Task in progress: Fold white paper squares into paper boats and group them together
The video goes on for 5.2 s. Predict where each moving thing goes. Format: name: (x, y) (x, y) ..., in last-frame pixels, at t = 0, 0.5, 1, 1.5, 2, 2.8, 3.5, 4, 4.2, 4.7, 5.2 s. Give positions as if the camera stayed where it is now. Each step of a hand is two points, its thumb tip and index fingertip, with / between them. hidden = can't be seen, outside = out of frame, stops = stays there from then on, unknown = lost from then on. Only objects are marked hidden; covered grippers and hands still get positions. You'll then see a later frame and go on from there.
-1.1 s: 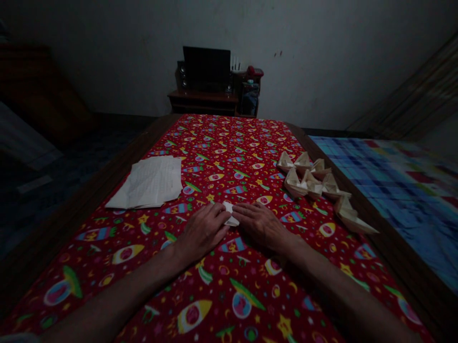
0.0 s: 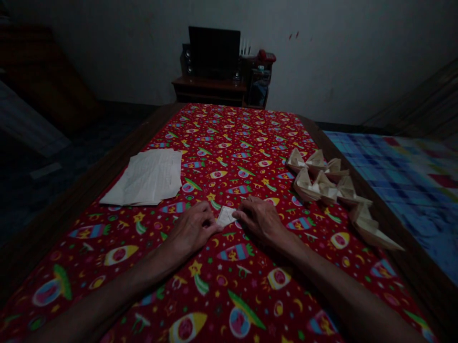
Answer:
white folded paper boat: (226, 216) (230, 218) (227, 216) (226, 215) (229, 215) (223, 217) (223, 212) (228, 206) (230, 215) (229, 219) (232, 216)
left hand: (221, 225)/(213, 230) (224, 229)/(235, 212) (231, 245)/(235, 221) (233, 244)/(234, 215) (224, 245)/(228, 219) (218, 229)/(223, 211) (229, 215)/(233, 206) (225, 208)/(231, 185) (221, 210)/(230, 191) (221, 224)/(234, 214) (230, 251)/(241, 224)
right hand: (236, 213)/(241, 216) (235, 212)/(241, 215) (235, 212)/(243, 215) (236, 213)/(239, 213) (250, 229)/(235, 214) (237, 223)/(230, 218) (238, 221)/(233, 224) (236, 212)/(231, 212) (239, 212)/(237, 213) (240, 224)/(234, 219) (241, 225)/(234, 220)

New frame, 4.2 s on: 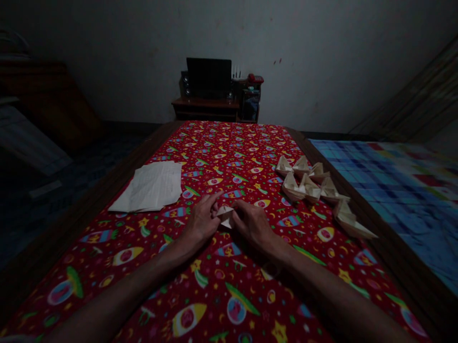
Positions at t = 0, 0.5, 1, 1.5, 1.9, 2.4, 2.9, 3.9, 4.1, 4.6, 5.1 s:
white folded paper boat: (225, 216) (225, 220) (228, 217) (225, 218) (226, 221) (224, 218) (226, 225) (228, 227) (228, 224) (224, 222) (222, 211)
left hand: (217, 212)/(225, 195) (218, 225)/(229, 215) (226, 249)/(235, 223) (231, 259)/(238, 231) (227, 239)/(230, 214) (220, 221)/(225, 214) (226, 214)/(226, 214) (225, 214)/(225, 218) (222, 212)/(223, 215) (214, 209)/(214, 211) (202, 205)/(202, 207)
right hand: (234, 213)/(232, 214) (236, 225)/(230, 220) (236, 226)/(230, 221) (236, 225)/(232, 221) (236, 223)/(229, 215) (231, 224)/(232, 220) (232, 215)/(231, 217) (231, 215)/(235, 219) (233, 215)/(237, 218) (234, 212)/(237, 218) (244, 209)/(246, 214)

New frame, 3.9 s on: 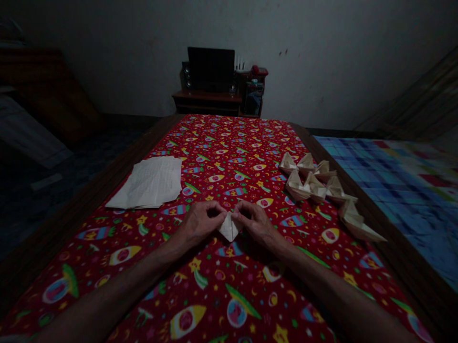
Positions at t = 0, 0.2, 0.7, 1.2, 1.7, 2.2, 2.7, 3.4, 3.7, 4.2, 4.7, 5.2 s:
white folded paper boat: (229, 227) (229, 223) (225, 221) (223, 210) (224, 215) (223, 217) (224, 216) (226, 220) stops
left hand: (226, 213)/(226, 217) (223, 211)/(224, 214) (215, 208)/(215, 210) (202, 203)/(202, 205) (215, 211)/(214, 214) (213, 212)/(212, 217) (217, 213)/(216, 206) (222, 226)/(219, 225) (222, 224)/(215, 227) (219, 218)/(221, 210) (224, 227)/(224, 220) (221, 226)/(224, 223)
right hand: (233, 215)/(236, 219) (234, 214)/(238, 217) (236, 211)/(239, 217) (246, 208)/(248, 214) (244, 214)/(246, 218) (238, 214)/(243, 220) (236, 215)/(239, 219) (231, 227)/(233, 225) (231, 225)/(239, 228) (233, 213)/(240, 225) (237, 216)/(240, 216) (231, 225)/(232, 222)

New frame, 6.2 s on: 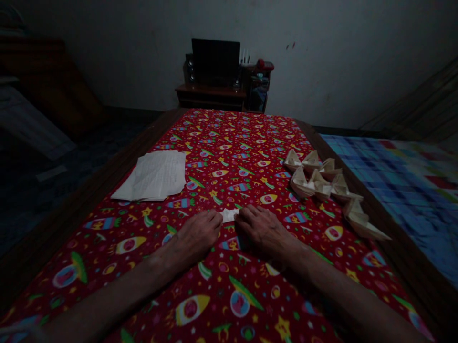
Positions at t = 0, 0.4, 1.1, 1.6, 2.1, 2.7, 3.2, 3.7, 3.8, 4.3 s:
left hand: (213, 230)/(217, 230) (221, 233)/(229, 223) (215, 234)/(217, 229) (211, 216)/(212, 210) (213, 220)/(212, 220) (221, 221)/(221, 219) (220, 211)/(226, 208) (223, 218)/(222, 212) (225, 220)/(223, 216) (227, 223)/(225, 218)
right hand: (241, 227)/(236, 223) (239, 227)/(232, 221) (249, 227)/(241, 221) (245, 219)/(243, 206) (249, 217)/(247, 220) (240, 220)/(238, 218) (242, 220)/(237, 218) (238, 223)/(239, 231) stops

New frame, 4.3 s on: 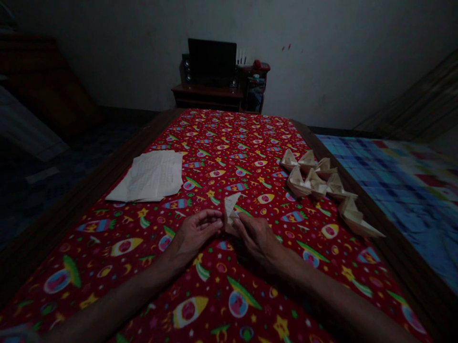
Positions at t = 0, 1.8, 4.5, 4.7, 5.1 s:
white folded paper boat: (231, 212) (382, 192) outside stops
left hand: (225, 223)/(223, 218) (221, 236)/(229, 229) (222, 243)/(234, 244) stops
right hand: (236, 223)/(237, 233) (391, 201)/(395, 211) (353, 215)/(354, 222) (353, 215)/(353, 222) (344, 213)/(341, 214)

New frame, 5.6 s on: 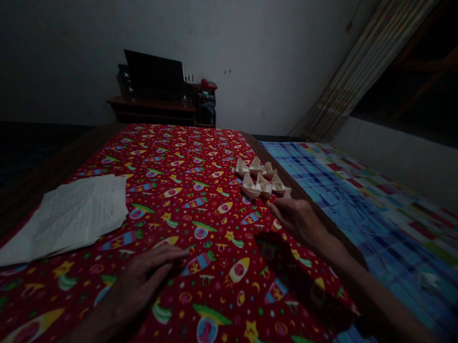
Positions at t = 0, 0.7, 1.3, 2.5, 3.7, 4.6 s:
white paper square: hidden hidden (141, 219) (186, 229) (185, 228) (186, 225)
right hand: (271, 209)/(277, 221) (226, 246)/(229, 249) (225, 244)/(227, 248) (215, 234)/(211, 238) (203, 221)/(212, 226) (204, 218)/(212, 225)

